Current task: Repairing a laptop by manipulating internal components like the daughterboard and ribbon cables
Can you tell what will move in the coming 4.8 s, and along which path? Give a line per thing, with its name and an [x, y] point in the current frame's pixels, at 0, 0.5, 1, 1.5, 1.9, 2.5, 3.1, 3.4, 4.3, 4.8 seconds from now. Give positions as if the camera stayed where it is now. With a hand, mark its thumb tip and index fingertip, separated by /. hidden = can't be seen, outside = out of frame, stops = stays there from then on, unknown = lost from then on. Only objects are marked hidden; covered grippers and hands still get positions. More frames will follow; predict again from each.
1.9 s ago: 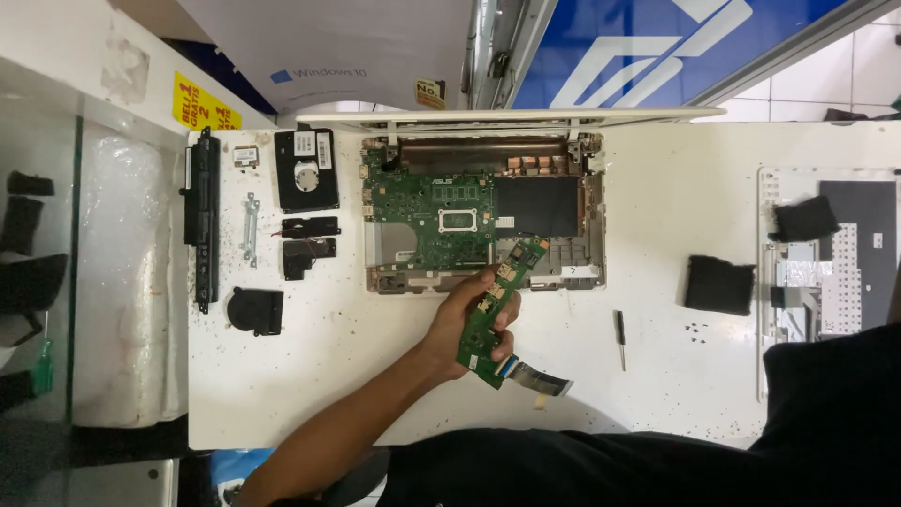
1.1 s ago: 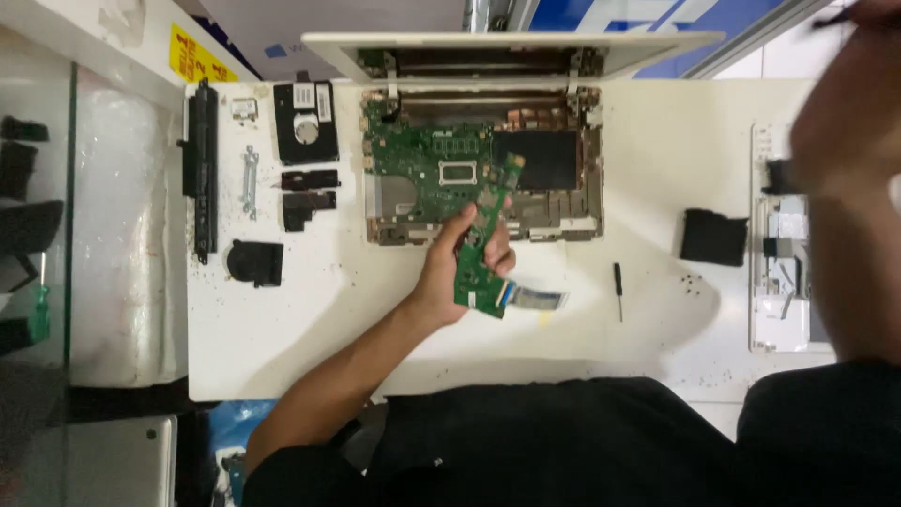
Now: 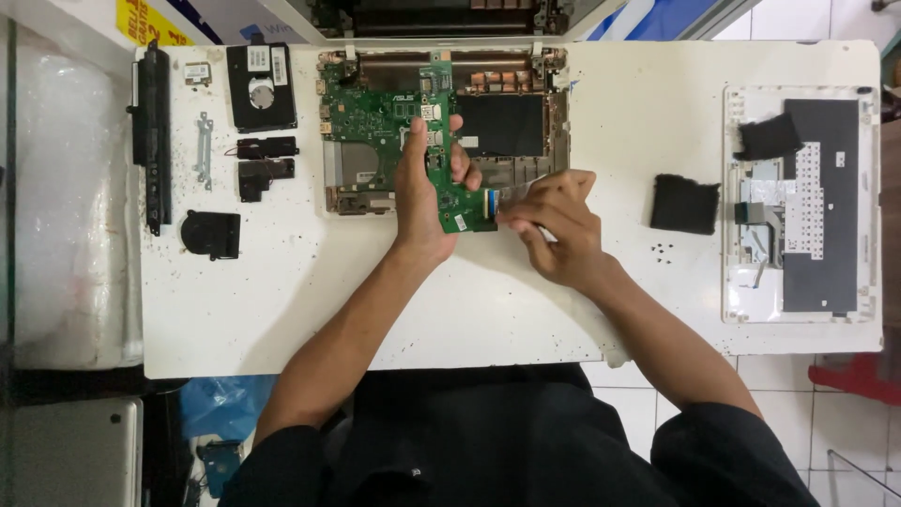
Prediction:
green daughterboard with ribbon cable: [443, 152] [450, 157] [436, 157] [436, 164] [452, 168] [455, 171] [441, 170] [418, 159] [452, 170] [464, 178]
small black brush: hidden hidden hidden [526, 173] [530, 188] [527, 203] [534, 192] [524, 252] [499, 210] hidden
left hand: [414, 120]/[462, 118] [421, 125]/[465, 124] [411, 124]/[454, 120] [410, 132]/[458, 127] [430, 138]/[471, 136] [428, 141]/[471, 137] [417, 138]/[464, 131] [390, 132]/[433, 122] [428, 141]/[467, 136] [444, 149]/[483, 147]
right hand: [510, 222]/[500, 217] [511, 227]/[503, 221] [514, 232]/[505, 217] [541, 189]/[523, 180] [552, 179]/[527, 181] [517, 199]/[505, 204] [537, 185]/[524, 204] [502, 248]/[493, 255] [490, 240]/[482, 224] [474, 250]/[463, 238]

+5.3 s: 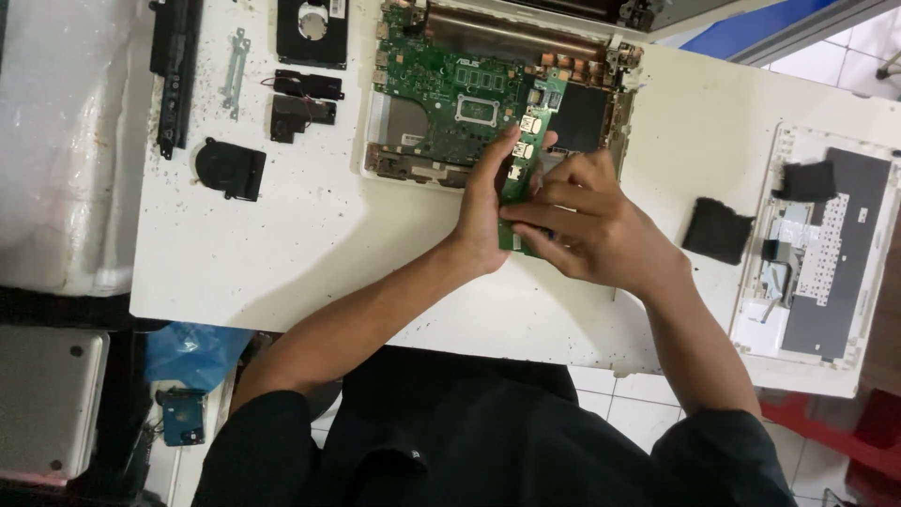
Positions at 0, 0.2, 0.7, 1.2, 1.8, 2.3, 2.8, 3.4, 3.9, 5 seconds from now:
green daughterboard with ribbon cable: [525, 165] [529, 168] [542, 197] [543, 202] [546, 210] [546, 209] [554, 220] [549, 206] [553, 220] [552, 228]
small black brush: hidden hidden [574, 203] [586, 181] [616, 158] [621, 154] [636, 144] [641, 130] [657, 125] [648, 139]
left hand: [516, 128]/[557, 132] [518, 135]/[558, 136] [534, 155]/[568, 161] [532, 160]/[560, 182] [535, 171]/[558, 192] [534, 170]/[563, 179] [550, 177]/[581, 199] [541, 166]/[576, 186] [545, 178]/[580, 198] [544, 187]/[576, 206]
right hand: [515, 215]/[513, 206] [527, 207]/[531, 206] [556, 187]/[556, 196] [567, 179]/[566, 181] [591, 165]/[588, 174] [597, 149]/[595, 157] [610, 142]/[607, 134] [625, 141]/[615, 125] [631, 134]/[616, 123] [631, 138]/[616, 135]

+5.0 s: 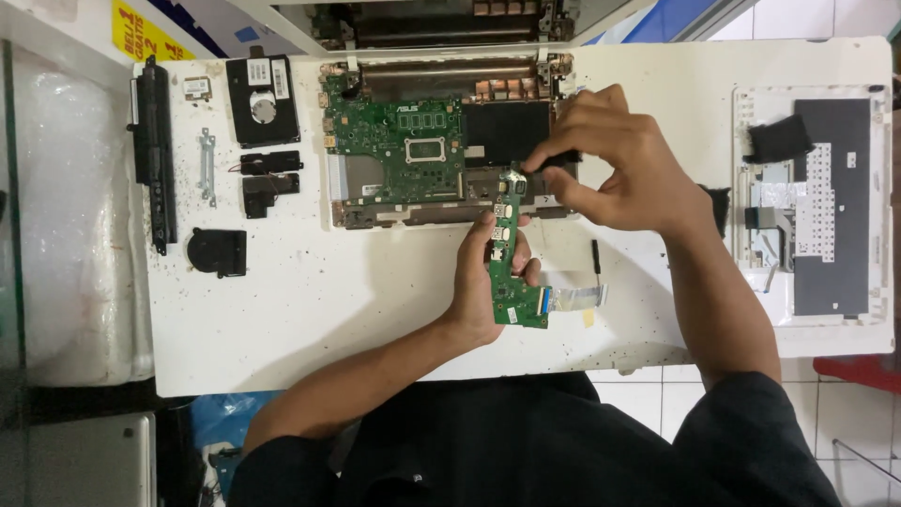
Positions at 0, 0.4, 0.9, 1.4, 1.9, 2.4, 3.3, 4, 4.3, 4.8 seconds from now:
small black brush: [558, 161] [557, 143] [562, 140] [555, 144] [545, 161] [548, 171] [554, 164] [552, 169] stops
right hand: [540, 164]/[529, 162] [537, 157]/[527, 157] [539, 157]/[532, 151] [532, 166]/[523, 160] [525, 186]/[522, 173] [529, 191]/[526, 180] [534, 177]/[530, 173] stops

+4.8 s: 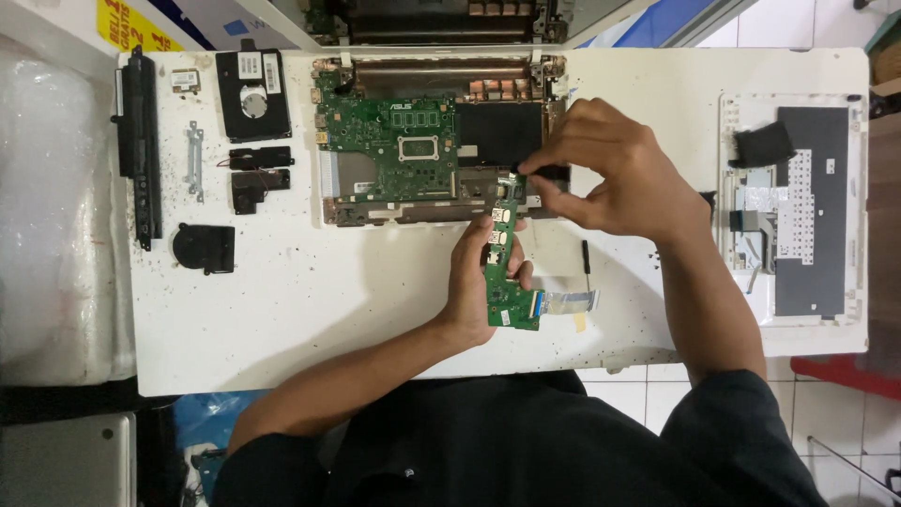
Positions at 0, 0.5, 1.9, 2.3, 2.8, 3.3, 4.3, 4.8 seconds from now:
green daughterboard with ribbon cable: [501, 255] [502, 252] [488, 239] [484, 234] [486, 237] [482, 234] [479, 229] [473, 228]
small black brush: [549, 172] [557, 180] [526, 216] [529, 215] [524, 219] [519, 236] [497, 265] [499, 284]
left hand: [488, 218]/[522, 228] [488, 217]/[522, 227] [469, 208]/[491, 215] [464, 203]/[495, 217] [463, 206]/[494, 225] [465, 206]/[486, 221] [460, 198]/[478, 222] [453, 197]/[487, 211]
right hand: [527, 178]/[526, 169] [540, 182]/[534, 176] [495, 221]/[495, 221] [491, 225]/[493, 220] [489, 222]/[496, 224] [483, 246]/[492, 247] [462, 268]/[467, 268] [469, 302]/[483, 295]

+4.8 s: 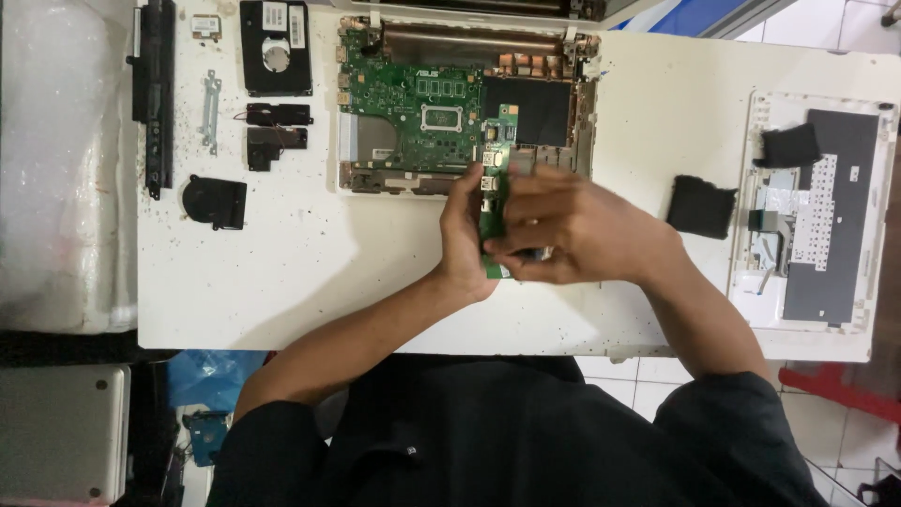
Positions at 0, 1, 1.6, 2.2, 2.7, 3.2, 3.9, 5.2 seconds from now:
green daughterboard with ribbon cable: [497, 199] [490, 192] [492, 194] [501, 199] [501, 201] [506, 207] [508, 208] [515, 211]
small black brush: [524, 253] [522, 272] [530, 275] [532, 250] [535, 228] [549, 212] [531, 196] [576, 172]
left hand: [480, 164]/[512, 182] [471, 156]/[514, 155] [474, 161]/[514, 159] [487, 164]/[526, 164] [489, 166]/[526, 171] [492, 178]/[526, 181] [491, 177]/[517, 205] [502, 176]/[528, 190]
right hand: [491, 269]/[506, 264] [492, 267]/[515, 266] [496, 266]/[529, 269] [498, 243]/[519, 247] [497, 234]/[516, 233] [510, 218]/[519, 215] [509, 198]/[510, 194] [541, 162]/[555, 171]

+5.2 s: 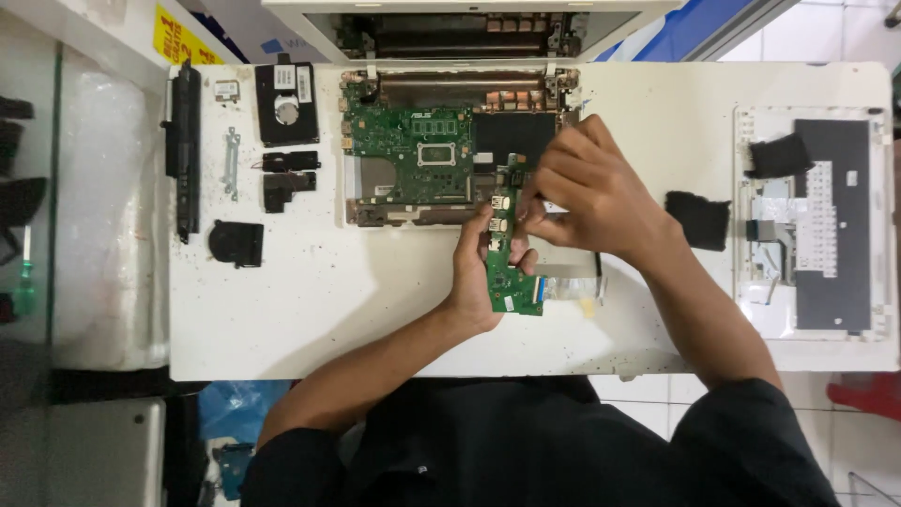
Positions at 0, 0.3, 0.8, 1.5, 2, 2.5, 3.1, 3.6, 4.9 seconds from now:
green daughterboard with ribbon cable: [503, 239] [497, 239] [505, 249] [506, 253] [505, 254] [502, 254] [491, 240] [479, 224] [463, 219]
small black brush: [546, 201] [543, 173] [539, 172] [533, 179] [548, 169] [553, 174] [543, 184] [517, 237] [516, 268]
left hand: [487, 208]/[514, 219] [482, 206]/[515, 211] [491, 218]/[523, 223] [491, 220]/[523, 225] [492, 222]/[523, 224] [488, 222]/[523, 225] [471, 207]/[503, 213] [460, 189]/[496, 198] [448, 191]/[490, 185]
right hand: [514, 194]/[528, 202] [518, 179]/[518, 178] [512, 182]/[515, 184] [509, 183]/[508, 185] [523, 177]/[523, 178] [529, 182]/[529, 181] [513, 203]/[515, 200] [489, 241]/[499, 232] [500, 262]/[502, 263]

